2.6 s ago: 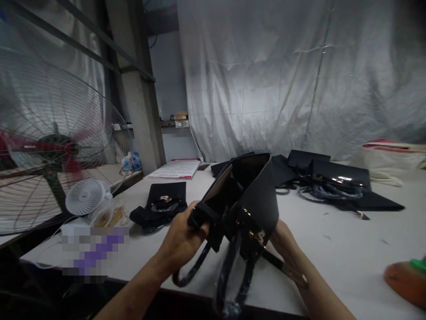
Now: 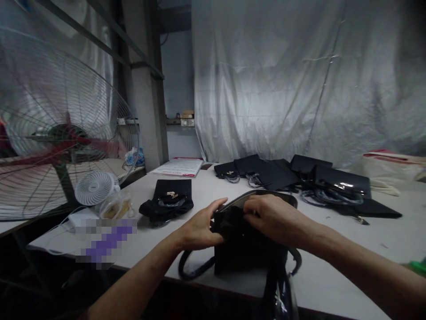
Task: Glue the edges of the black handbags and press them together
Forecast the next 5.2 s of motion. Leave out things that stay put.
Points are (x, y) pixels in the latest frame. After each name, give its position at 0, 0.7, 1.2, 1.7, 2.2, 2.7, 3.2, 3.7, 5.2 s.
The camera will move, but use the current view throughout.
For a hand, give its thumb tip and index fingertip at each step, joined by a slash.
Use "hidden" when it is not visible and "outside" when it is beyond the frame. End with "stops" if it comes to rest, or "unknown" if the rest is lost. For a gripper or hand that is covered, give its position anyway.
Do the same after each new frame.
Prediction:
black handbag with gold hardware: (252, 238) (255, 239) (254, 238) (253, 236) (250, 232) (245, 231) (246, 232) (245, 233) (259, 238)
left hand: (227, 240)/(228, 201) (233, 218)/(236, 206) (231, 217)/(235, 207) (231, 216)/(237, 207) (230, 201)/(226, 206) (228, 203)/(225, 208) (231, 205)/(228, 211) (245, 203)/(241, 203) (257, 197)/(262, 198)
right hand: (250, 215)/(254, 224) (251, 211)/(248, 216) (244, 202)/(247, 209) (242, 201)/(245, 207) (247, 204)/(248, 205) (252, 195)/(255, 193) (252, 194)/(248, 189) (252, 195)/(250, 195) (274, 195)/(268, 189)

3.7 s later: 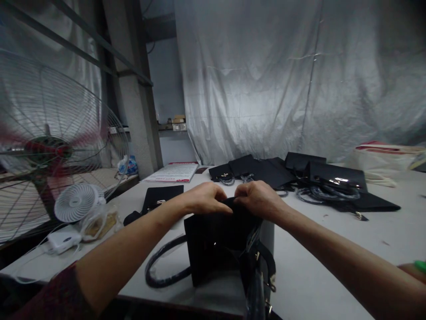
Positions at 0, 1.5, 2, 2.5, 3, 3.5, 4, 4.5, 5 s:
black handbag with gold hardware: (230, 244) (246, 249) (240, 247) (239, 247) (234, 243) (234, 246) stops
left hand: (227, 211)/(225, 211) (243, 203)/(249, 203) (244, 203)/(250, 201) (252, 201)/(247, 201) (203, 196)/(202, 198) (216, 196)/(216, 187) (217, 193)/(216, 188) (213, 194)/(215, 188) (218, 189)/(216, 191)
right hand: (237, 200)/(236, 200) (261, 199)/(255, 193) (260, 195)/(254, 189) (259, 192)/(253, 188) (260, 211)/(261, 199) (258, 214)/(256, 206) (261, 214)/(257, 206) (262, 214)/(259, 208) (264, 211)/(260, 207)

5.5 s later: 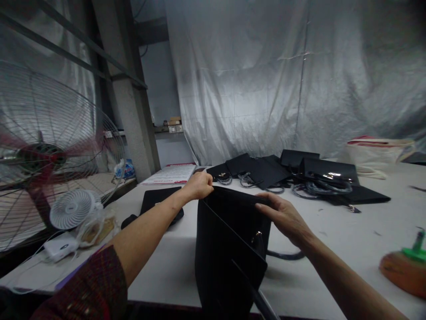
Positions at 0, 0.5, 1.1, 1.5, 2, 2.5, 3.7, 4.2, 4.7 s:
black handbag with gold hardware: (231, 247) (232, 249) (231, 248) (231, 249) (233, 249) (241, 240) (241, 243) stops
left hand: (210, 189)/(211, 190) (209, 189)/(211, 191) (208, 189)/(210, 190) (207, 190)/(210, 191) (210, 190)/(209, 190) (206, 208)/(210, 196) (212, 204)/(213, 198) stops
right hand: (257, 205)/(254, 200) (251, 202)/(249, 200) (240, 197)/(241, 198) (231, 193)/(231, 194) (218, 191)/(219, 192) (233, 192)/(233, 196) (218, 194)/(216, 193) (218, 193)/(217, 196) (216, 195)/(217, 197)

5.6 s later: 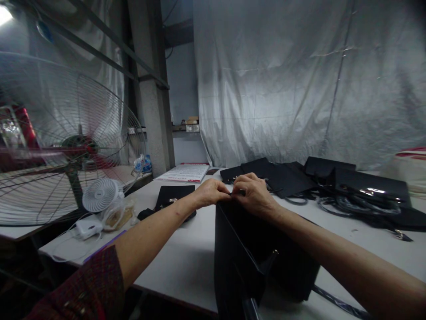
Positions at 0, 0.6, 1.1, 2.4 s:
black handbag with gold hardware: (261, 252) (263, 250) (261, 252) (255, 235)
left hand: (233, 200)/(231, 200) (231, 199)/(231, 199) (231, 199)/(237, 198) (235, 189)/(234, 188)

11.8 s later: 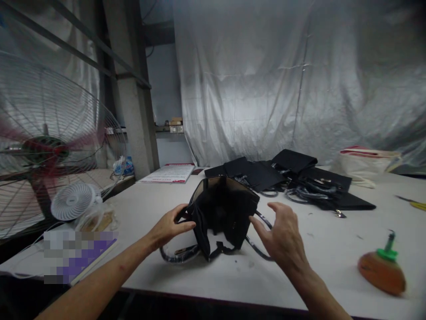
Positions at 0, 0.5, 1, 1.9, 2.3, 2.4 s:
black handbag with loose lining: (222, 213) (231, 228) (225, 233) (229, 236) stops
left hand: (192, 224)/(196, 210) (184, 209)/(194, 196) (188, 209)/(192, 200) (193, 199)/(196, 197) stops
right hand: (253, 217)/(265, 205) (247, 236)/(249, 248) (256, 217)/(255, 225) (216, 194)/(217, 198) (218, 189)/(220, 190) (219, 188)/(221, 185)

